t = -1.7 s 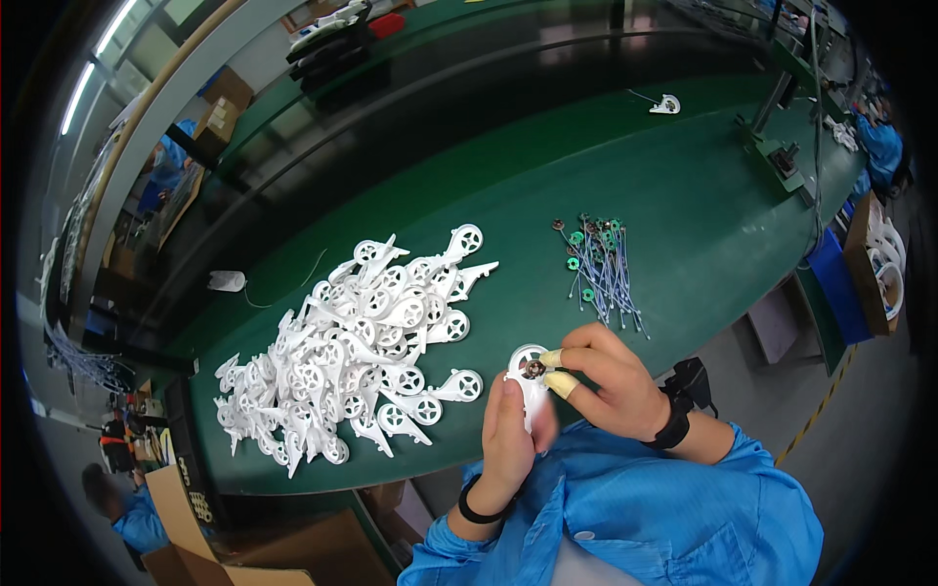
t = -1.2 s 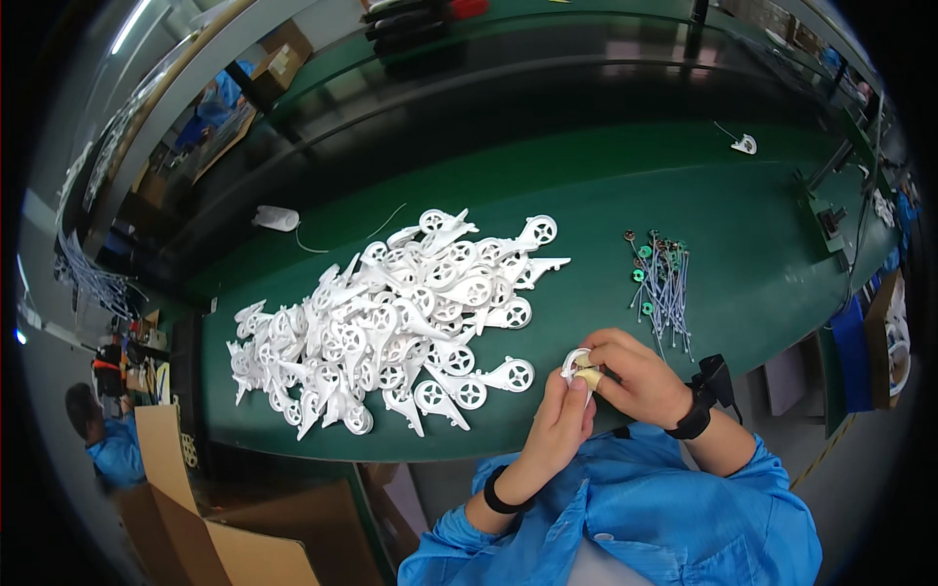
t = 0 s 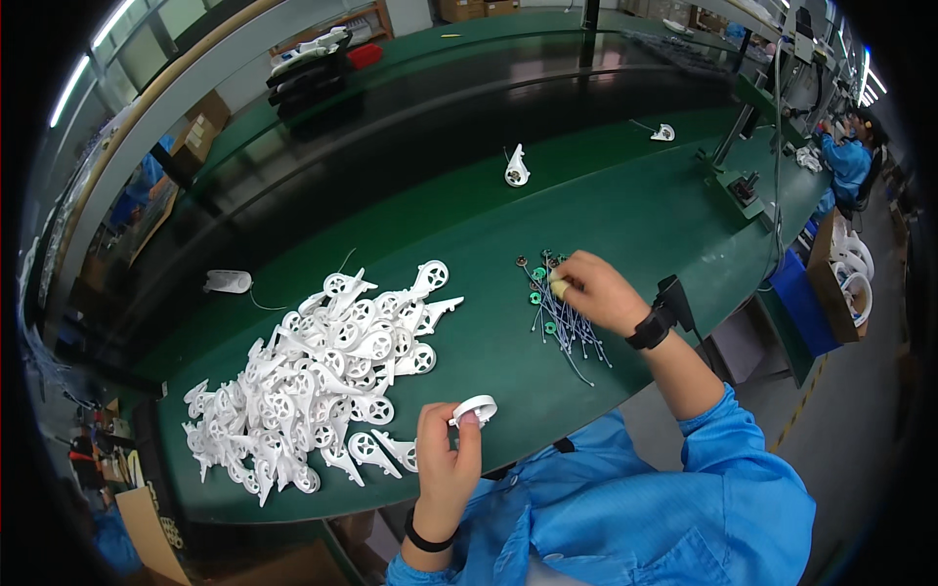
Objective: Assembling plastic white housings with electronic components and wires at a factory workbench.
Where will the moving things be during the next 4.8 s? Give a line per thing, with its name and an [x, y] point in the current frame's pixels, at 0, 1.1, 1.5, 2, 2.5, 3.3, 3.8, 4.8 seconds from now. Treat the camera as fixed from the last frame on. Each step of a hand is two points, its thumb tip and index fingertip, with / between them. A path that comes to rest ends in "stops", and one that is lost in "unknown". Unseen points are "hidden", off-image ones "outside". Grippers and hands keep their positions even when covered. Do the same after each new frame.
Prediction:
white plastic wheel housing: [473, 410] [477, 405] [463, 402] [478, 403] [496, 399] [501, 402] [483, 406] [478, 390]
small round circuit board with wire: [557, 278] [662, 233] [584, 381] [549, 384] [508, 400] [508, 403] [486, 400] [485, 386]
left hand: [468, 415]/[463, 412] [494, 416]/[480, 390] [490, 415]/[465, 388] [504, 421]/[475, 388] [510, 420]/[492, 385] [513, 419]/[497, 388] [465, 416]/[488, 393] [481, 404]/[487, 377]
right hand: [561, 288]/[560, 278] [667, 246]/[663, 214] [594, 390]/[591, 359] [552, 402]/[550, 374] [515, 408]/[515, 391] [528, 406]/[516, 393] [517, 412]/[504, 390] [498, 391]/[493, 375]

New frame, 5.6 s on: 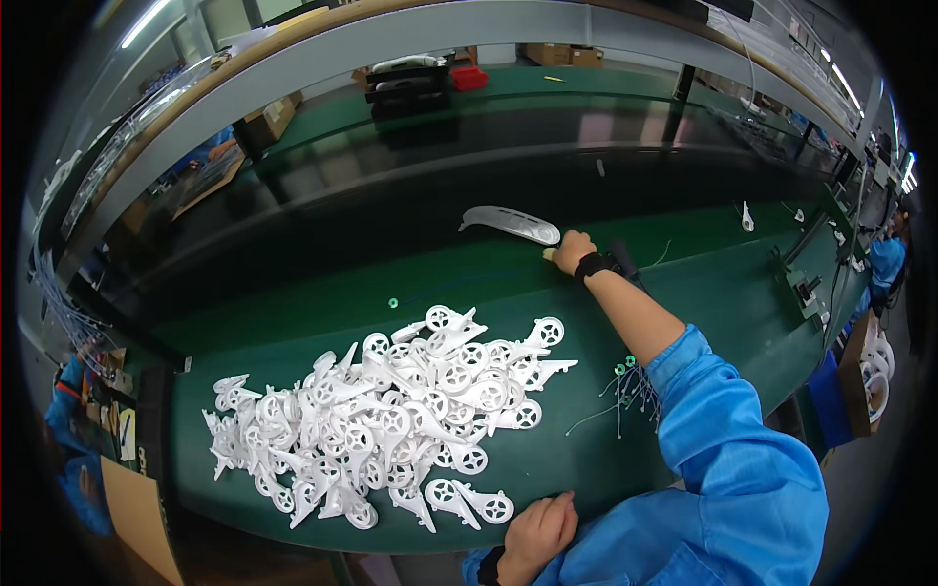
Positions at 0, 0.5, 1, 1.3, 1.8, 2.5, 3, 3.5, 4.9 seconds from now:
long thin wire with round board: [655, 261] [655, 261] [600, 235] [629, 248] [703, 247] [684, 522] [668, 538] [693, 518] [680, 552]
left hand: [568, 505]/[568, 494] [569, 504]/[568, 492] [568, 503]/[567, 491] [565, 501]/[565, 490] [576, 501]/[589, 467] [533, 492]/[557, 473] [525, 519]/[560, 523] [603, 538]/[616, 531] [690, 439]/[689, 451]
right hand: [547, 252]/[567, 244] [592, 250]/[598, 250] [594, 241]/[606, 237] [617, 180]/[616, 187] [686, 169]/[679, 173] [732, 418]/[731, 416] [739, 413]/[734, 412] [744, 418]/[739, 414] [667, 501]/[653, 495]

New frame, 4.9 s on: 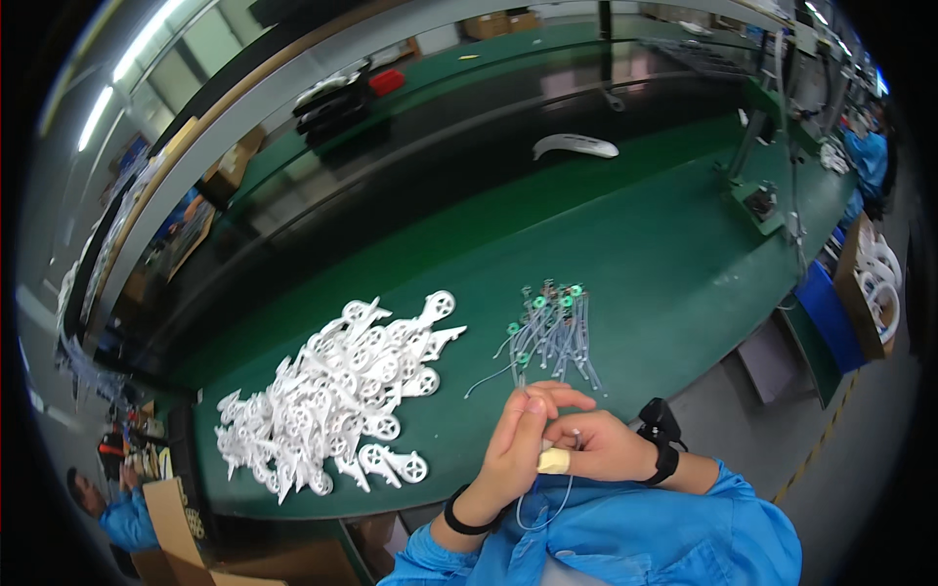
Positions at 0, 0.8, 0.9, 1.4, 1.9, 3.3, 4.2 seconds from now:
white plastic wheel housing: [407, 466] [407, 466] [407, 466] [407, 466] [407, 466] [421, 453] [473, 422]
long thin wire with round board: [538, 526] [684, 311] [705, 285] [585, 200] [566, 167] stops
small round circuit board with wire: hidden hidden hidden hidden hidden [634, 302] [556, 424]
left hand: [541, 401]/[552, 413] [529, 420]/[538, 408] [522, 429]/[530, 414] [485, 454]/[495, 444] [438, 463]/[439, 451] [418, 460]/[413, 439] [493, 446]/[474, 412]
right hand: [543, 466]/[534, 458] [673, 270]/[677, 267] [698, 247]/[703, 246] [587, 193]/[590, 181] [573, 260]/[571, 250] [628, 310]/[631, 301] [548, 441]/[555, 422]

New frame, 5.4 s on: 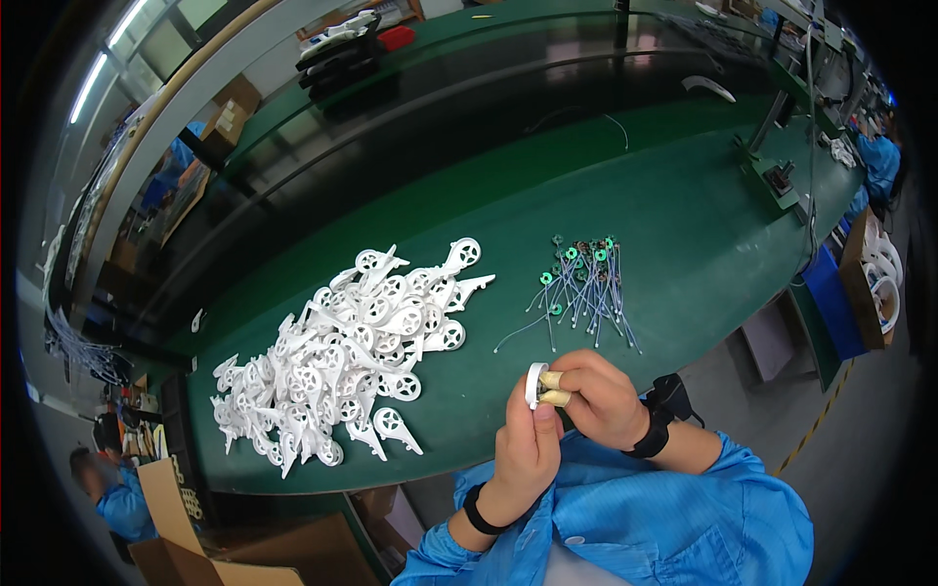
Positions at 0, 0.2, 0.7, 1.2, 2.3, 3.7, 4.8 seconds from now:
white plastic wheel housing: [533, 385] [538, 387] [520, 381] [521, 382] [666, 115] stops
white plastic wheel housing: [391, 425] [391, 425] [391, 425] [391, 425] [391, 425] [455, 427] [494, 394]
small round circuit board with wire: [541, 385] [543, 387] [526, 377] [526, 376] [509, 193] hidden hidden
small round circuit board with wire: hidden hidden hidden hidden hidden [538, 205] [582, 387]
left hand: [543, 404]/[533, 371] [545, 409]/[531, 374] [537, 401]/[526, 368] [512, 393]/[536, 396] [389, 442]/[364, 435] [478, 435]/[439, 415] [523, 413]/[486, 375]
right hand: [562, 393]/[556, 383] [564, 396]/[560, 387] [543, 386]/[540, 376] [546, 388]/[535, 373] [543, 228]/[551, 217] [544, 197]/[555, 198] [583, 405]/[591, 389]

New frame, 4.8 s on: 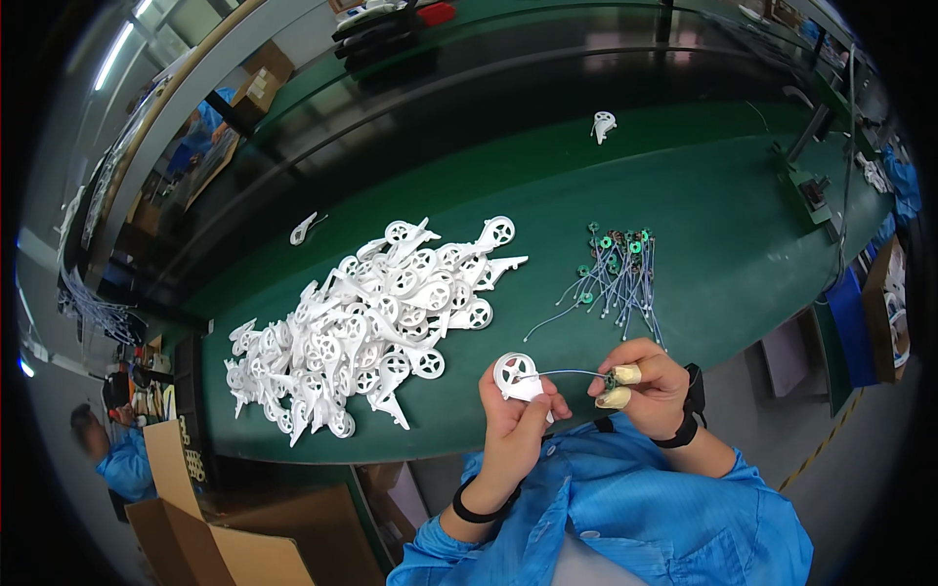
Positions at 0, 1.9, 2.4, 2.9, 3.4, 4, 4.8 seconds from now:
white plastic wheel housing: [517, 378] [574, 383] [573, 393] [569, 394] [562, 387] [557, 382] [567, 249]
small round circuit board with wire: [608, 379] hidden hidden [577, 389] [573, 388] [565, 381] [570, 235]
left hand: [544, 400]/[511, 357] [543, 383]/[548, 385] [555, 402]/[553, 377] [540, 399]/[574, 386] [561, 410]/[561, 380] [559, 400]/[553, 372] [511, 390]/[505, 356]
right hand: [607, 398]/[618, 383] [563, 392]/[560, 377] [570, 396]/[561, 385] [592, 406]/[585, 379] [586, 402]/[579, 385] [578, 391]/[570, 382] [594, 247]/[596, 227]

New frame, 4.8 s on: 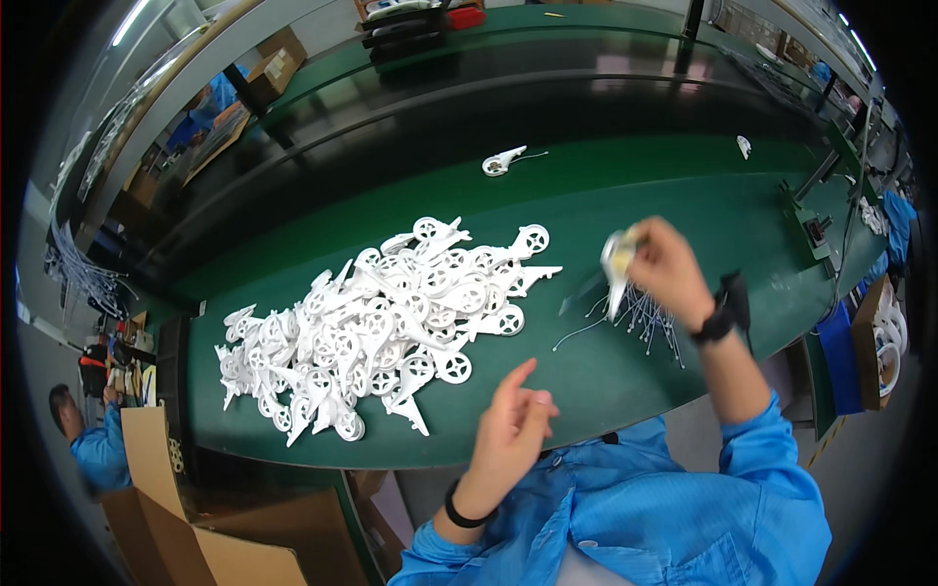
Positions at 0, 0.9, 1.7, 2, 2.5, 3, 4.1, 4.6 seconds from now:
white plastic wheel housing: [614, 262] [674, 135] stops
white plastic wheel housing: [531, 240] [552, 268] [545, 369] [556, 370] [549, 370] [573, 375] stops
small round circuit board with wire: [620, 249] [669, 134] stops
small round circuit board with wire: hidden [667, 255] [701, 318] [652, 373] [646, 375] [596, 380] [578, 381] [572, 372]
left hand: [540, 396]/[532, 363] [542, 265]/[538, 249] [522, 366]/[560, 346] [526, 367]/[565, 345] [520, 368]/[555, 343] [571, 394]/[562, 350] [571, 396]/[572, 359] [554, 380]/[576, 366]
right hand: [624, 263]/[626, 245] [663, 260]/[663, 251] [699, 311]/[714, 297] [645, 395]/[666, 361] [640, 394]/[658, 373] [593, 404]/[599, 384] [606, 383]/[601, 377] [593, 384]/[587, 371]

